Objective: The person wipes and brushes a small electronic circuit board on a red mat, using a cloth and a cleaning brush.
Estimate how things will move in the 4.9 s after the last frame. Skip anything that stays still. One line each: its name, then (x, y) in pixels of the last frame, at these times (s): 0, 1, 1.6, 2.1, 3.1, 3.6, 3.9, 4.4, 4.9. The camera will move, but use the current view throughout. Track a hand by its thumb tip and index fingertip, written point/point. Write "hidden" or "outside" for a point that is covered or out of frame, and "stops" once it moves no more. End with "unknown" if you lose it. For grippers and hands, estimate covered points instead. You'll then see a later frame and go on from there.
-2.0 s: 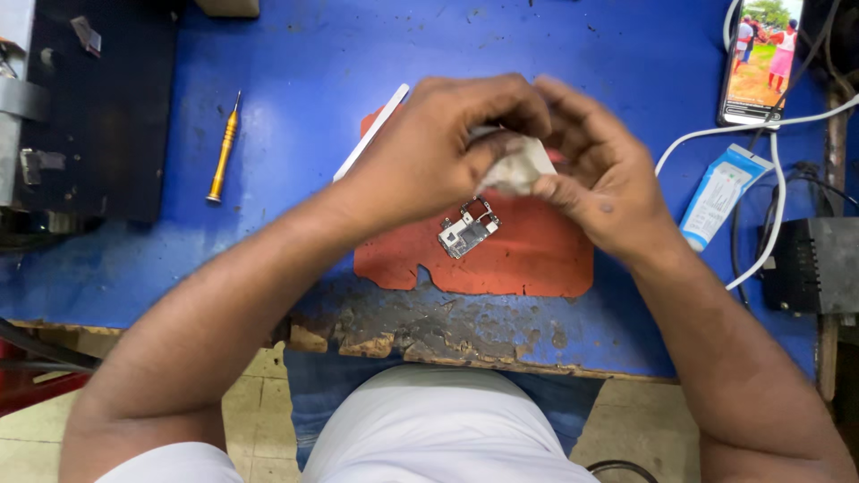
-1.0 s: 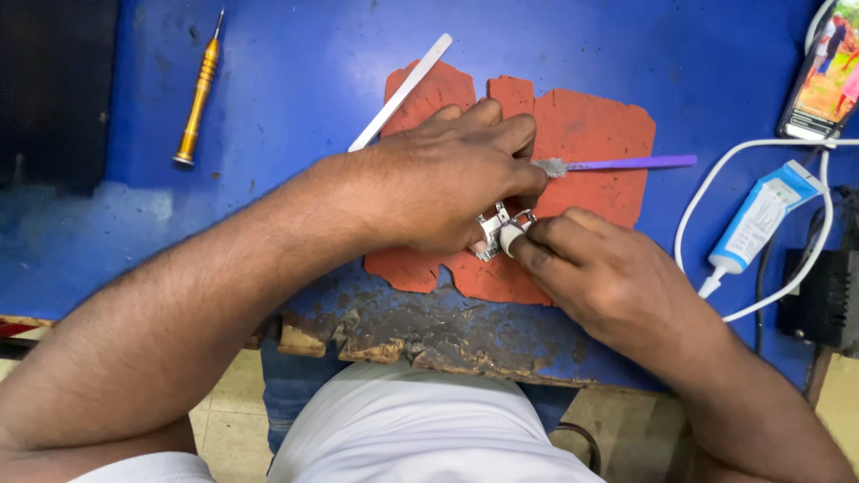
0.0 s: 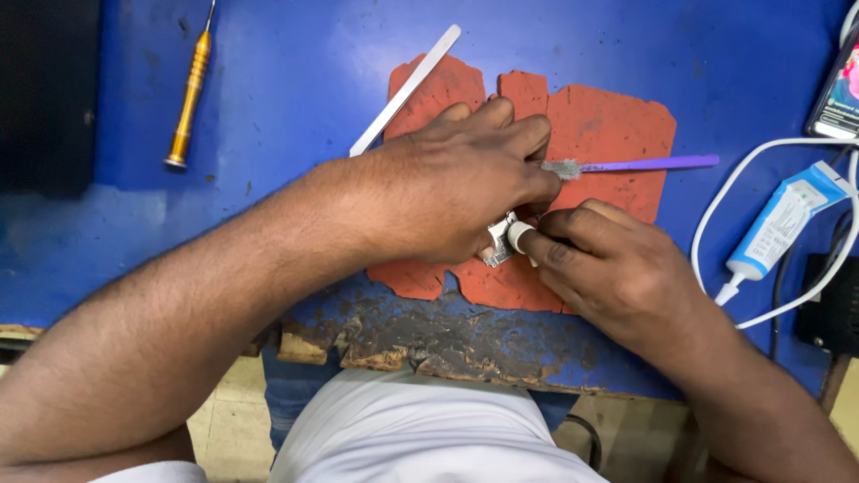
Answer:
white cleaning cloth: (519, 237) (527, 259) (510, 239) (535, 235) (522, 230) (516, 245) (519, 245) (516, 232) (513, 244)
left hand: (487, 234)/(539, 200) (503, 236)/(543, 198) (499, 242)/(544, 188) (492, 231)/(537, 194) (495, 238)/(545, 186) (501, 244)/(537, 190) (505, 244)/(544, 187) (484, 241)/(527, 201) (503, 241)/(539, 193)
right hand: (538, 262)/(524, 233) (538, 287)/(528, 261) (545, 292)/(523, 259) (559, 275)/(539, 237) (539, 301)/(521, 250) (537, 311)/(515, 266) (540, 316)/(518, 268) (545, 295)/(519, 246) (536, 315)/(513, 270)

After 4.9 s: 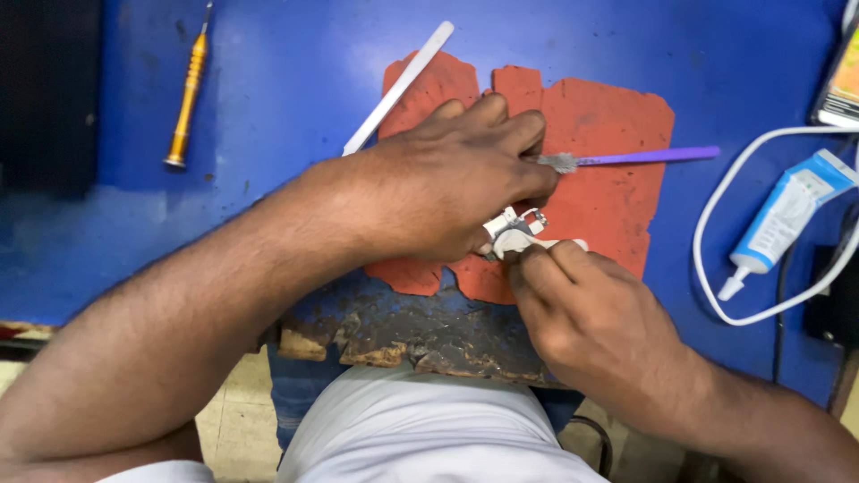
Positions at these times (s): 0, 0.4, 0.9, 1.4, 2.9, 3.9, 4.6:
white cleaning cloth: (517, 241) (515, 228) (514, 219) (665, 161) (647, 233) (522, 234) (522, 231)
left hand: (507, 238)/(544, 189) (491, 240)/(556, 184) (488, 238)/(546, 190) (501, 233)/(551, 185) (535, 234)/(539, 203) (490, 249)/(531, 206) (485, 246)/(527, 207)
right hand: (540, 314)/(517, 268) (538, 298)/(520, 263) (552, 259)/(526, 224) (699, 154)/(684, 150) (618, 237)/(634, 221) (532, 260)/(520, 233) (541, 272)/(513, 230)

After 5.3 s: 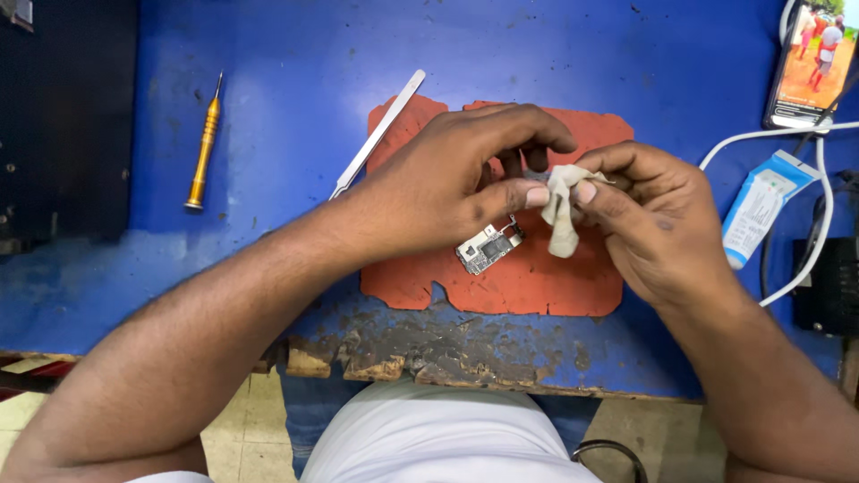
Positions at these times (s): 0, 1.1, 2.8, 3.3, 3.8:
white cleaning cloth: (565, 204) (556, 223) hidden hidden hidden
left hand: (547, 195)/(569, 145) (562, 199)/(566, 156) (531, 198)/(536, 151) (559, 197)/(534, 162) (539, 187)/(530, 164)
right hand: (589, 186)/(581, 166) (575, 235)/(562, 224) unknown

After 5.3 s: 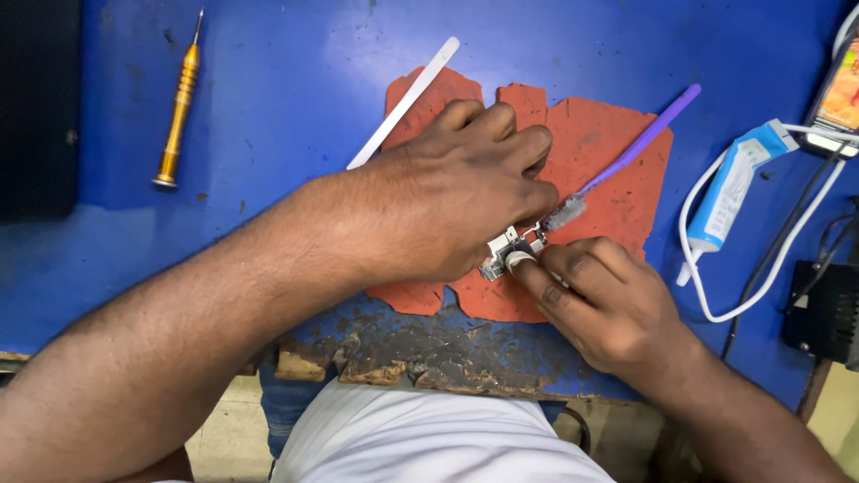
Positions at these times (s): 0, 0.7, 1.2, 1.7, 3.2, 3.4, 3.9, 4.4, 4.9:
right hand: (535, 290)/(516, 259) (531, 294)/(513, 261) (526, 289)/(510, 261) (531, 290)/(517, 258) (532, 299)/(513, 258) (531, 298)/(514, 259) (533, 301)/(518, 262) (525, 305)/(507, 266) (521, 303)/(502, 267)

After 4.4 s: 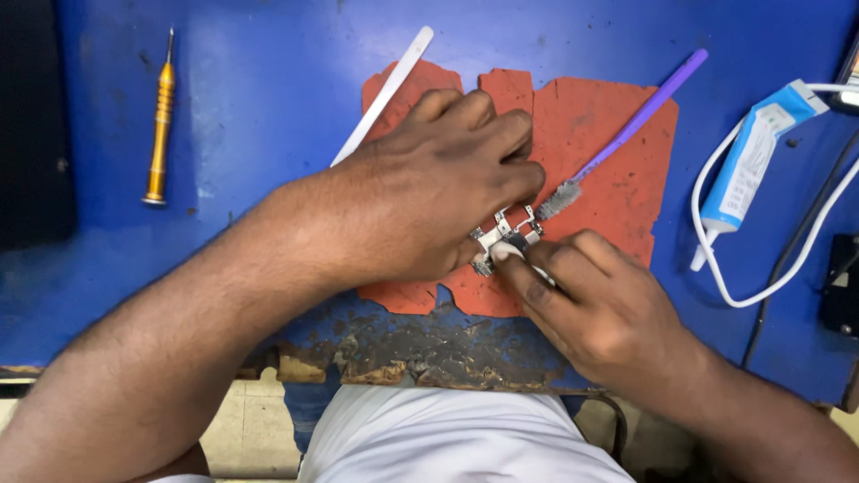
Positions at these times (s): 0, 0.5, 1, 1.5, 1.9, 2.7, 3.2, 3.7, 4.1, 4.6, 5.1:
white cleaning cloth: (507, 250) (507, 250) (512, 255) (517, 252) (517, 248) (517, 252) (504, 249) (506, 243) (517, 249) (575, 234) (507, 251)
right hand: (526, 297)/(504, 258) (522, 295)/(499, 260) (515, 292)/(500, 253) (519, 290)/(504, 251) (526, 293)/(508, 253) (521, 292)/(505, 257) (515, 290)/(501, 256) (518, 289)/(498, 249) (522, 287)/(501, 248) (598, 257)/(573, 231) (538, 281)/(504, 253)

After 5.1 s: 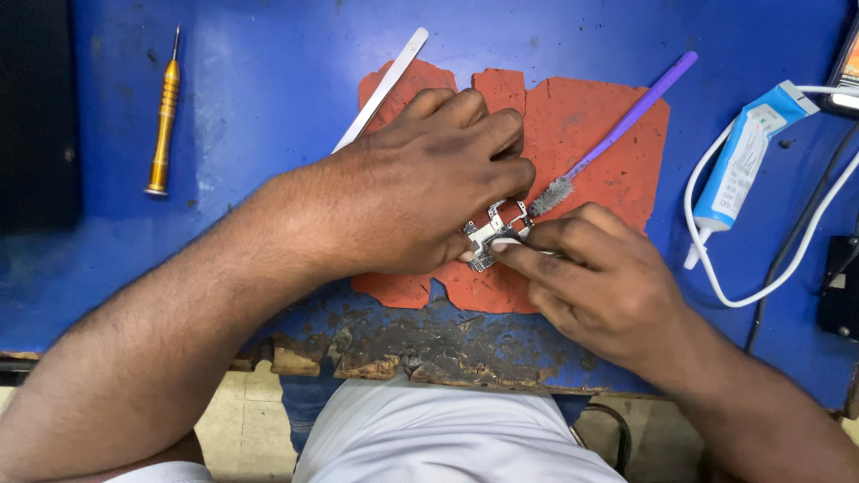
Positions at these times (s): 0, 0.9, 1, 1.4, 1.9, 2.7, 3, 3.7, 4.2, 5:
white cleaning cloth: (507, 243) (509, 244) (505, 246) (508, 240) (516, 246) (594, 211) (602, 188) (505, 235) (519, 251) (568, 208)
left hand: (472, 238)/(504, 196) (478, 237)/(506, 196) (477, 237)/(508, 196) (478, 241)/(511, 199) (471, 239)/(509, 198) (469, 241)/(506, 201) (458, 251)/(513, 195) (468, 247)/(508, 187) (473, 244)/(508, 188) (459, 260)/(507, 157)
right hand: (539, 273)/(504, 244) (517, 288)/(490, 248) (515, 287)/(488, 247) (519, 287)/(495, 247) (524, 287)/(500, 247) (612, 236)/(596, 208) (634, 208)/(606, 185) (520, 270)/(495, 239) (539, 285)/(514, 251) (598, 233)/(569, 208)

